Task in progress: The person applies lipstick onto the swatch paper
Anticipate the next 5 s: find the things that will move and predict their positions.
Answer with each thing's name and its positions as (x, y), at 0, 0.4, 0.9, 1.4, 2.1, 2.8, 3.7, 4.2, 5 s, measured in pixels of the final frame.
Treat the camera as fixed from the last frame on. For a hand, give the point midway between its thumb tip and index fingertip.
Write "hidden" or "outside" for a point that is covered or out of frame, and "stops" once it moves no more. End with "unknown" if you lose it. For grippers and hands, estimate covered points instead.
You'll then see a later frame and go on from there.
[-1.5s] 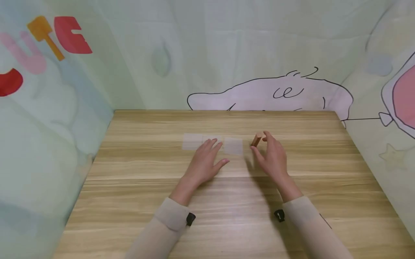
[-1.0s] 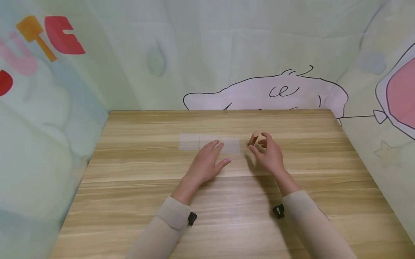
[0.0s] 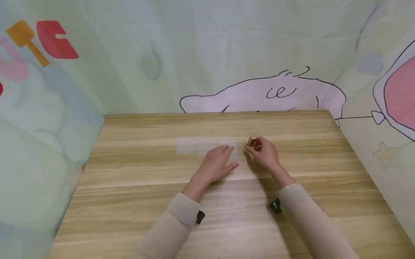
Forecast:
red and gold lipstick tube: (249, 147) (249, 147) (252, 143) (253, 142) (252, 144) (249, 150) (233, 154) (224, 158) (214, 157)
rose gold lipstick cap: (252, 140) (251, 140) (255, 136) (256, 135) (251, 137) (239, 146) (222, 155) (212, 158) (202, 158)
right hand: (241, 143) (241, 145) (244, 143) (244, 144) (241, 142) (233, 150) (221, 155) (211, 158) (202, 159)

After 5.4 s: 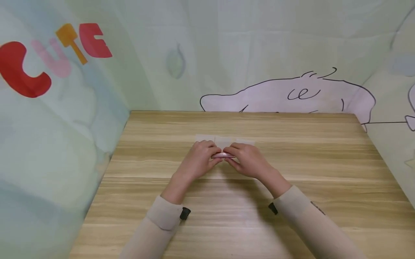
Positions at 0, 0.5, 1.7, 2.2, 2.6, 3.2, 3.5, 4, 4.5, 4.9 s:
red and gold lipstick tube: (229, 155) (229, 156) (242, 147) (243, 145) (244, 145) (244, 147) (243, 148) stops
rose gold lipstick cap: (217, 155) (217, 156) (203, 152) (196, 154) (188, 154) (177, 155) (170, 156) stops
left hand: (214, 156) (213, 158) (199, 154) (193, 156) (186, 156) (176, 156) (169, 156) (166, 159) (169, 152) (187, 150)
right hand: (217, 156) (216, 157) (231, 149) (232, 147) (233, 146) (233, 148) (232, 149) stops

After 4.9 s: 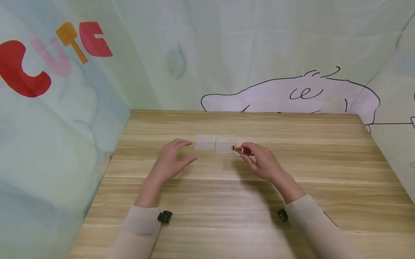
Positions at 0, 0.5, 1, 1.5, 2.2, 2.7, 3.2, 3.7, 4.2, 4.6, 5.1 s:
red and gold lipstick tube: (243, 150) (241, 150) (239, 151) (236, 153) (234, 153) (234, 153) (233, 151) (233, 152) (232, 152) (231, 150) (233, 145)
left hand: (188, 150) (206, 152) (214, 152) (221, 153) (222, 154) (222, 154) (221, 154) (221, 155) (220, 153) (220, 152) (217, 152)
right hand: (232, 152) (231, 153) (229, 154) (226, 155) (225, 154) (226, 152) (225, 153) (227, 153) (226, 152) (225, 148) (227, 144)

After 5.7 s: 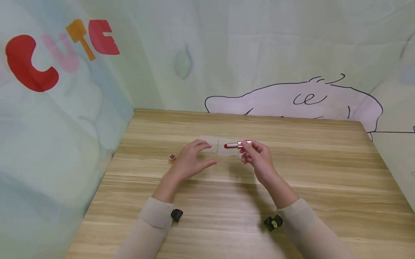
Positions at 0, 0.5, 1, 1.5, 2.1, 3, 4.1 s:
red and gold lipstick tube: (238, 145) (238, 145) (239, 145) (237, 145) (227, 143) (219, 142) (216, 140)
left hand: (206, 154) (200, 154) (198, 158) stops
right hand: (233, 143) (233, 143) (233, 143) (231, 142) (222, 141) (209, 143) (206, 141)

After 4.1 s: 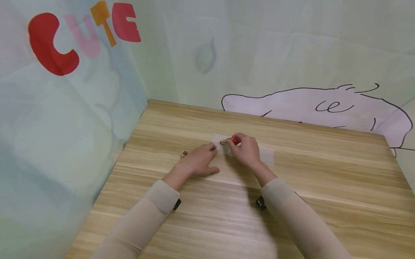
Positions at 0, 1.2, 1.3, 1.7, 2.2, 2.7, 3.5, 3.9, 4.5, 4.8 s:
red and gold lipstick tube: (231, 141) (240, 138) (242, 138) (253, 136) (260, 140) (260, 141) (259, 141) (254, 142) (250, 140) (249, 141)
left hand: (211, 160) (211, 159) (211, 159) (223, 160) (233, 168) stops
right hand: (221, 141) (231, 138) (233, 138) (243, 137) (250, 139) (251, 140) (249, 140) (244, 141) (239, 141) (239, 142)

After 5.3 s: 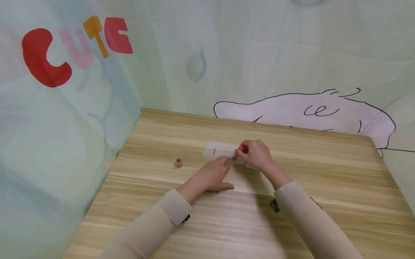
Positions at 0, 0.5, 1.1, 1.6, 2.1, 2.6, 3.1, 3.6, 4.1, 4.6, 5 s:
red and gold lipstick tube: (241, 150) (253, 143) (262, 144) (267, 146) (270, 148) (267, 151) (265, 151) (264, 152) (264, 153) (271, 148) (262, 151)
left hand: (224, 173) (225, 172) (234, 173) (242, 176) (246, 177) (245, 178) (245, 178) (245, 177) (246, 177) (244, 166) (238, 153)
right hand: (230, 151) (244, 143) (253, 144) (259, 145) (261, 147) (257, 150) (254, 150) (253, 152) (254, 152) (263, 146) (255, 148)

